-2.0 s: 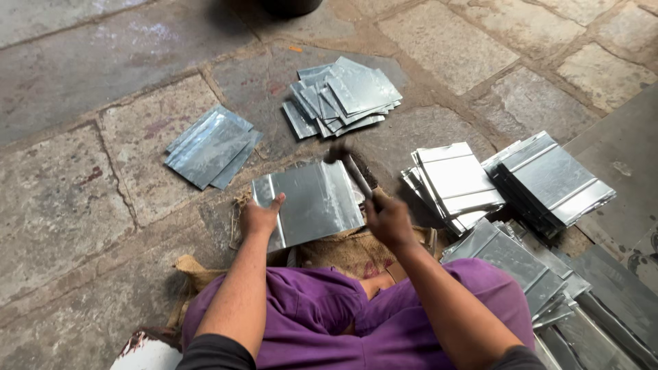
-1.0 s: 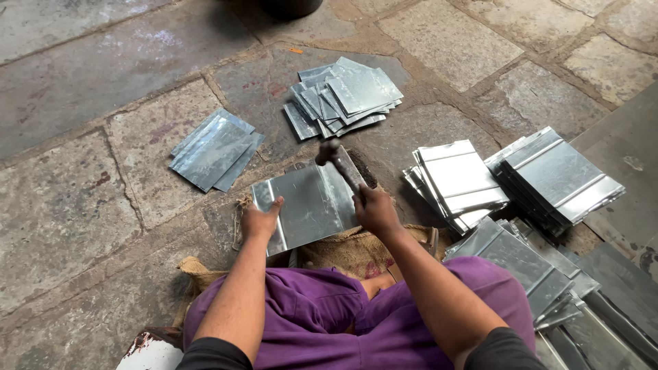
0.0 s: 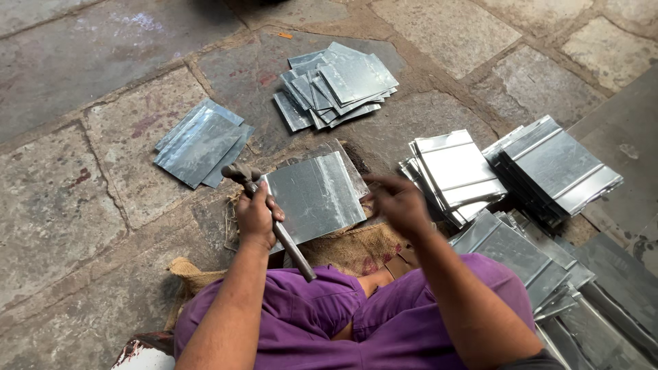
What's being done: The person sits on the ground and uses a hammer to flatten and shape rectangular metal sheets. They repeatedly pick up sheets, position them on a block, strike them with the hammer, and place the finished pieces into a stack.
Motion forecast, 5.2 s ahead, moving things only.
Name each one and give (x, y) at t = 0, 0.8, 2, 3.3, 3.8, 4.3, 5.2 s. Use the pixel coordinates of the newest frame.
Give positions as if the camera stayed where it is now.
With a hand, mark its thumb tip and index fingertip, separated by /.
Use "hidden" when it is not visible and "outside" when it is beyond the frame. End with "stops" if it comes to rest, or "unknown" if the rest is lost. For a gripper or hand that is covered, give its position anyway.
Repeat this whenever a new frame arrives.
ball-peen hammer: (269, 216) (251, 189) (257, 198) (274, 181) (245, 157) (249, 167) (286, 210)
rectangular ridged metal sheet: (311, 199) (308, 201) (322, 201) (339, 184) (335, 182) (335, 181) (343, 180)
left hand: (264, 185)/(265, 192) (264, 186)/(263, 173) (270, 193)/(273, 179) (289, 191)/(289, 172) (257, 177)/(252, 153) (262, 184)/(255, 160) (291, 218)/(292, 192)
right hand: (369, 198)/(361, 186) (341, 225)/(336, 234) (371, 209)/(370, 218) (378, 191)/(377, 188) (378, 192)/(381, 189) (378, 193)/(377, 196) (386, 189)/(382, 192)

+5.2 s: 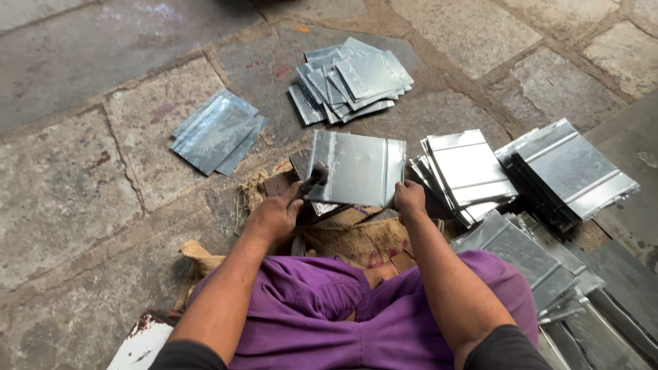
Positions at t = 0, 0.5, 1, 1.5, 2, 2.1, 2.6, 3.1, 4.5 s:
ball-peen hammer: (299, 194) (302, 204) (306, 208) (305, 204) (301, 195) (294, 175) (308, 172) (267, 165) (266, 153)
rectangular ridged metal sheet: (356, 170) (355, 169) (359, 167) (358, 163) (360, 167) (358, 163) (359, 166) (370, 150) (344, 177)
left hand: (303, 202)/(305, 177) (304, 212)/(307, 189) (305, 214)/(312, 190) (303, 215)/(306, 191) (304, 202)/(303, 181) (297, 190)/(295, 169) (313, 181)/(310, 159) (271, 171)/(272, 163) (272, 166)/(270, 147)
right hand: (399, 181)/(395, 184) (399, 180)/(398, 181) (403, 179)/(397, 181) (401, 179)/(397, 181) (397, 179)/(394, 181) (395, 179)/(393, 181) (392, 182)/(393, 182) (409, 169)/(411, 168) (390, 198)/(371, 187)

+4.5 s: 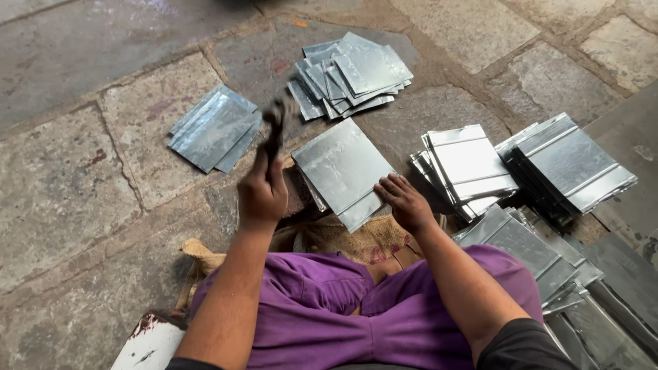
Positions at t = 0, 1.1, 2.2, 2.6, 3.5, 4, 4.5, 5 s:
ball-peen hammer: (271, 149) (309, 112) (283, 146) (307, 129) (221, 166) (234, 158) (251, 158) (279, 158)
rectangular ridged metal sheet: (347, 173) (347, 171) (346, 172) (343, 170) (343, 172) (362, 174) (348, 184) (348, 184)
left hand: (278, 162)/(275, 143) (312, 130)/(309, 108) (290, 157)/(285, 139) (314, 146)/(310, 128) (226, 155)/(225, 151) (237, 151)/(240, 148) (255, 150)/(260, 149) (289, 163)/(282, 141)
right hand: (394, 192)/(375, 182) (394, 197)/(373, 183) (394, 198)/(371, 184) (394, 197)/(370, 184) (381, 186)/(375, 184) (357, 132)/(347, 133) (330, 156)/(353, 115) (380, 204)/(391, 199)

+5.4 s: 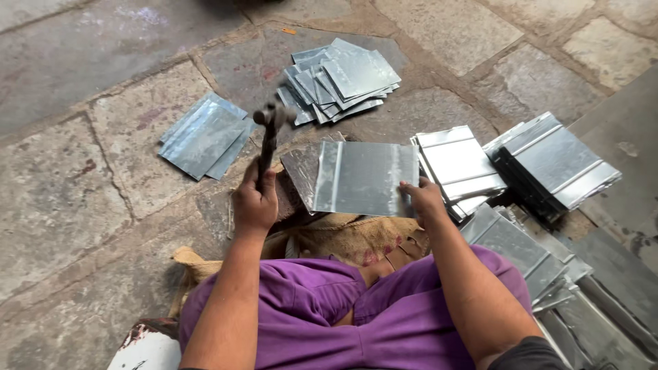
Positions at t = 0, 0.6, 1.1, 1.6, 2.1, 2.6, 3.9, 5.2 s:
ball-peen hammer: (265, 159) (284, 179) (291, 199) (286, 183) (258, 167) (234, 148) (283, 166) (301, 185)
left hand: (270, 168)/(264, 155) (285, 185)/(274, 185) (287, 197)/(279, 195) (284, 187)/(277, 184) (276, 176)/(270, 168) (254, 161)/(252, 162) (285, 177)/(279, 178) (301, 185)/(287, 186)

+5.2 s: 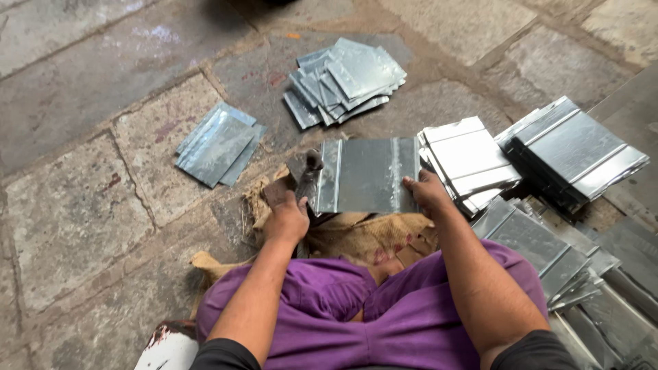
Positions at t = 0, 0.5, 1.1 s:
ball-peen hammer: (303, 188) (294, 174) (294, 169)
left hand: (303, 189)/(290, 190) (297, 184)/(293, 186) (297, 175)/(293, 179)

